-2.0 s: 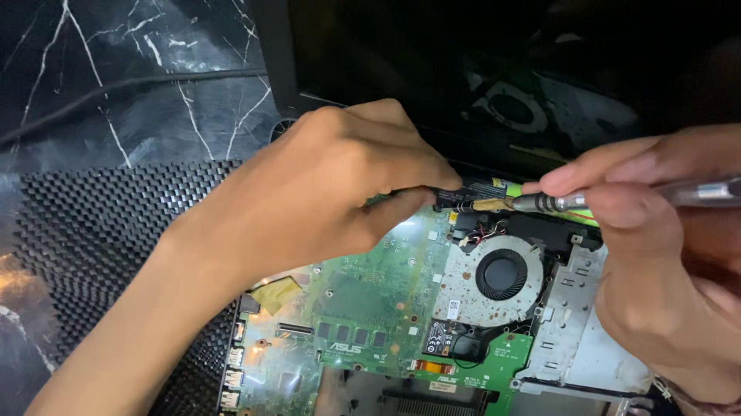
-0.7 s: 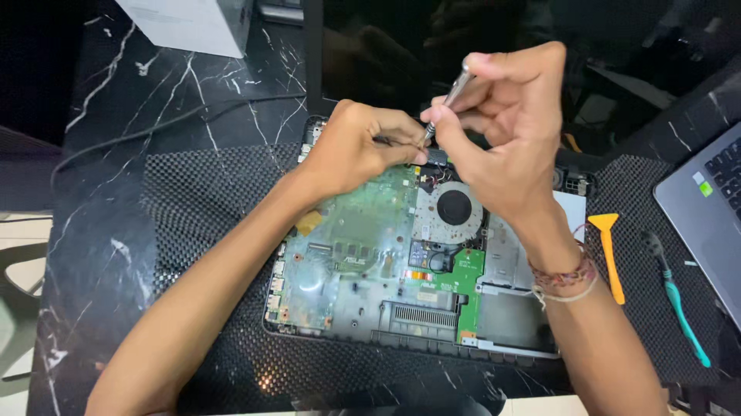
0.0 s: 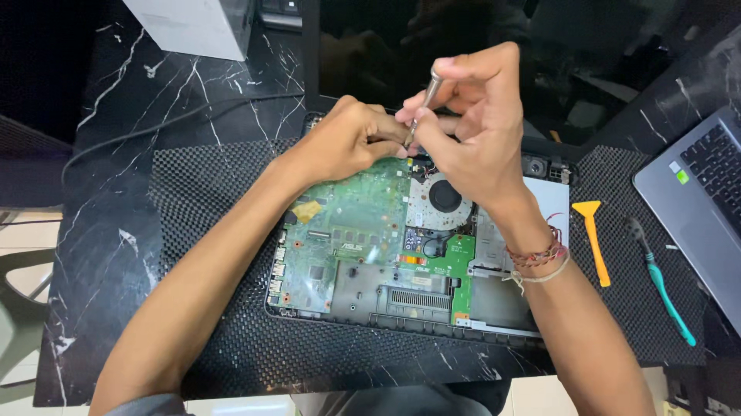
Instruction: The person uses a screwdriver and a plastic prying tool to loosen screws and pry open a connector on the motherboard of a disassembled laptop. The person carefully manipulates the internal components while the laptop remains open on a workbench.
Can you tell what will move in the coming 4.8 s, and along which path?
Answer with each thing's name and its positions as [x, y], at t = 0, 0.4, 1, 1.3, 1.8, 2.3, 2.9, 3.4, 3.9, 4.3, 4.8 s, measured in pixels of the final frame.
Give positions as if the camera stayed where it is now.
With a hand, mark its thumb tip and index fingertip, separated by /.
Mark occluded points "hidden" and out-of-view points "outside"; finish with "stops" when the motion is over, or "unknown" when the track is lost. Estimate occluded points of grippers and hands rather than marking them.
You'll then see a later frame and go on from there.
silver precision screwdriver: [425, 106] [427, 99] [428, 100] [432, 95] [428, 102] [436, 109] [421, 111] [426, 99] [450, 88] [449, 95] [448, 96]
left hand: [408, 150]/[403, 156] [416, 151]/[413, 148] [414, 160]/[410, 153] [416, 154]/[414, 149] [412, 157]/[412, 150] [417, 156]/[411, 147] [409, 155]/[411, 152] [417, 158]/[395, 148] [381, 141]/[398, 147] [380, 152]/[391, 160] [386, 155]/[404, 147]
right hand: [423, 107]/[450, 70] [421, 96]/[455, 63] [423, 94]/[455, 63] [422, 91]/[457, 61] [421, 96]/[455, 69] [425, 111]/[473, 78] [414, 107]/[447, 75] [416, 103]/[453, 66] [449, 73]/[491, 53] [445, 80]/[483, 56] [443, 81]/[480, 57]

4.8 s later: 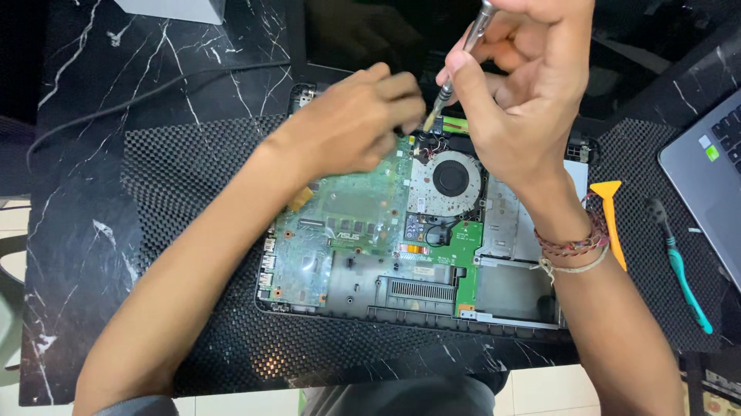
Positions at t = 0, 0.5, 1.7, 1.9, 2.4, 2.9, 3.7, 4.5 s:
silver precision screwdriver: [459, 64] [442, 64] [434, 79] [426, 81] [421, 79] [425, 76] [423, 82] [431, 75]
left hand: [386, 133]/[406, 124] [383, 125]/[406, 113] [368, 126]/[393, 110] [368, 126]/[392, 111] [370, 127]/[391, 110] [402, 137]/[399, 124] [383, 141]/[394, 126] [377, 135]/[385, 141]
right hand: [453, 45]/[501, 12] [441, 46]/[489, 12] [409, 81]/[473, 35] [405, 79]/[461, 34] [396, 82]/[455, 33] [416, 75]/[458, 30] [412, 79]/[452, 34] [428, 71]/[463, 27]

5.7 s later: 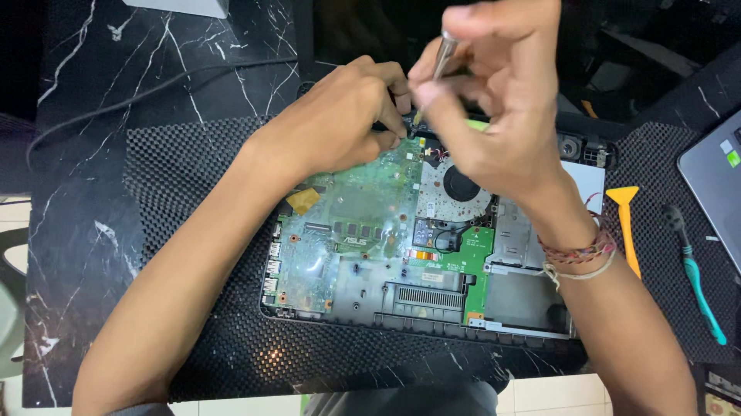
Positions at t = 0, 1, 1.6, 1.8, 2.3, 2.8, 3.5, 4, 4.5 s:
silver precision screwdriver: [433, 81] [444, 83] [444, 84] [449, 83] [460, 82] [456, 83] [656, 73] [612, 128] [589, 157]
left hand: [388, 138]/[397, 146] [379, 127]/[372, 112] [395, 129]/[380, 101] [403, 132]/[380, 100] [404, 123]/[381, 100] [402, 124]/[399, 107] [472, 155]/[502, 119] [475, 133]/[505, 99] [428, 26]/[438, 74]
right hand: [423, 81]/[462, 26] [434, 83]/[475, 32] [435, 86]/[479, 34] [426, 89]/[490, 34] [440, 83]/[506, 33] [451, 80]/[500, 29] [640, 76]/outside unknown

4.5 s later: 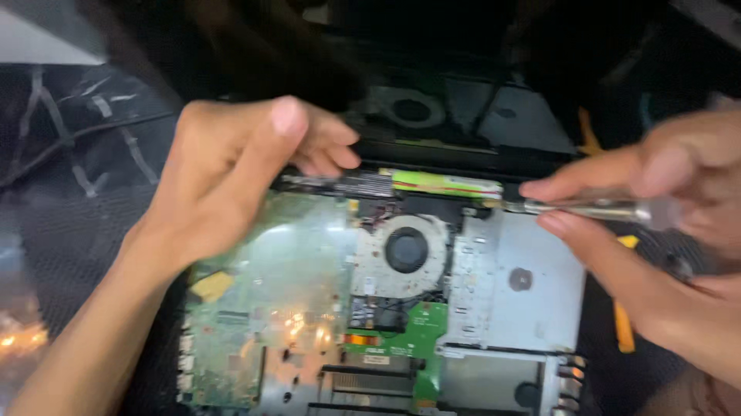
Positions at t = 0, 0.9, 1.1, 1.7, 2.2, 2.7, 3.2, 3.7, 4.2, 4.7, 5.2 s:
silver precision screwdriver: [573, 209] [517, 256] [533, 274] [429, 289] [576, 379] [585, 389] [475, 330] [279, 199] [301, 176] [309, 172] [321, 168]
orange plastic prying tool: [624, 310] [624, 310] [624, 310] [624, 310] [624, 310] [648, 302] [598, 342] [483, 284] [394, 261] [403, 251] [376, 263]
left hand: [295, 112]/[351, 142] [207, 181]/[221, 182] [212, 197]/[266, 180] [370, 338]/[385, 303] [522, 391]/[554, 374] [574, 400]/[607, 399] [489, 320]/[494, 331] [308, 221]/[303, 210] [308, 191]/[299, 184] [316, 186]/[300, 183] [330, 190]/[300, 182]
right hand: [560, 216]/[547, 199] [537, 274]/[522, 242] [556, 293]/[536, 258] [591, 354]/[607, 336] [625, 337]/[632, 335] [625, 332]/[630, 305] [577, 372]/[549, 345] [423, 274]/[413, 267] [382, 247]/[363, 225] [404, 243]/[381, 222] [383, 255]/[362, 228]

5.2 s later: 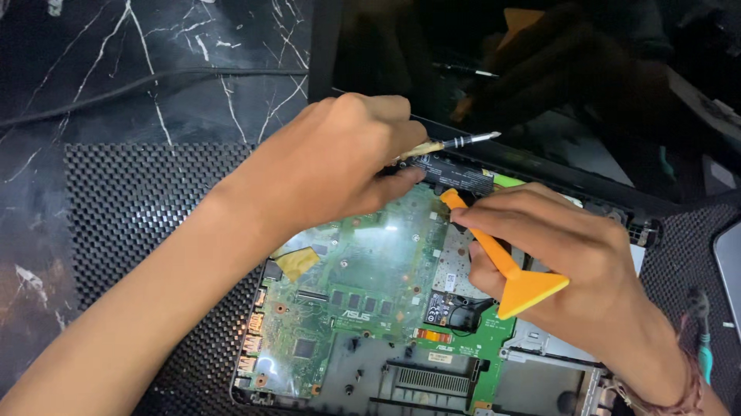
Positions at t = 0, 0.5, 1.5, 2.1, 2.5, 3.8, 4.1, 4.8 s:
silver precision screwdriver: [411, 153] [430, 166] [424, 182] [423, 187] [420, 194] [421, 160] [409, 162] [415, 191]
orange plastic prying tool: [492, 248] [475, 256] [545, 186] [532, 233] [529, 224] [475, 264] [474, 264] [465, 263]
left hand: [415, 175]/[386, 163] [406, 177]/[395, 168] [417, 190]/[383, 196] [417, 193]/[376, 203] [408, 196]/[370, 206] [405, 177]/[383, 171] [409, 174]/[407, 156] [405, 187]/[382, 167]
right hand: [471, 245]/[458, 215] [459, 251]/[457, 222] [519, 188]/[492, 181] [498, 232]/[487, 207] [492, 221]/[477, 200] [469, 245]/[459, 226] [455, 242]/[458, 230] [454, 244]/[457, 235]

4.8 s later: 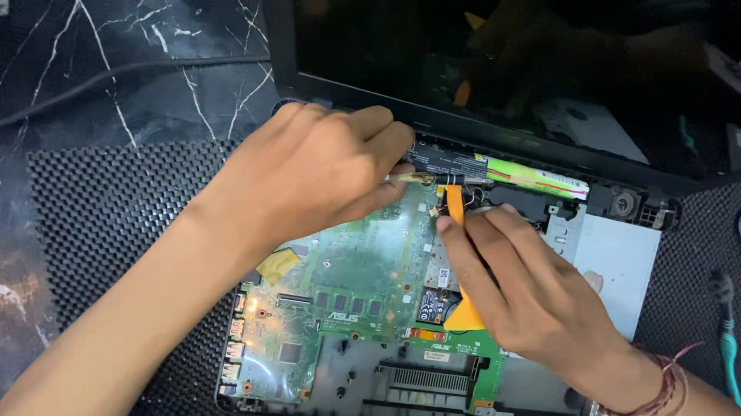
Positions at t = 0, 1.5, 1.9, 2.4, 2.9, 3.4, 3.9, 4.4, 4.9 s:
silver precision screwdriver: [405, 178] [462, 172] [474, 197] [668, 201] [639, 293] [612, 130] [593, 117] [607, 119] [589, 131]
orange plastic prying tool: [459, 254] [493, 226] [455, 192] [407, 117] [378, 163] [379, 182] [384, 193] [392, 202] [390, 203]
left hand: [395, 174]/[368, 154] [456, 226]/[455, 200] [457, 245]/[437, 245] [424, 170]/[418, 168] [407, 186]/[415, 171] [405, 198]/[416, 189] [404, 198]/[412, 192] [388, 185]/[414, 195] [384, 184]/[413, 195]
right hand: [449, 233]/[451, 223] [450, 234]/[480, 204] [491, 192]/[497, 182] outside [603, 256]/[587, 122] [495, 212]/[473, 228] [498, 187]/[488, 143] [514, 140]/outside [504, 144]/[700, 78]

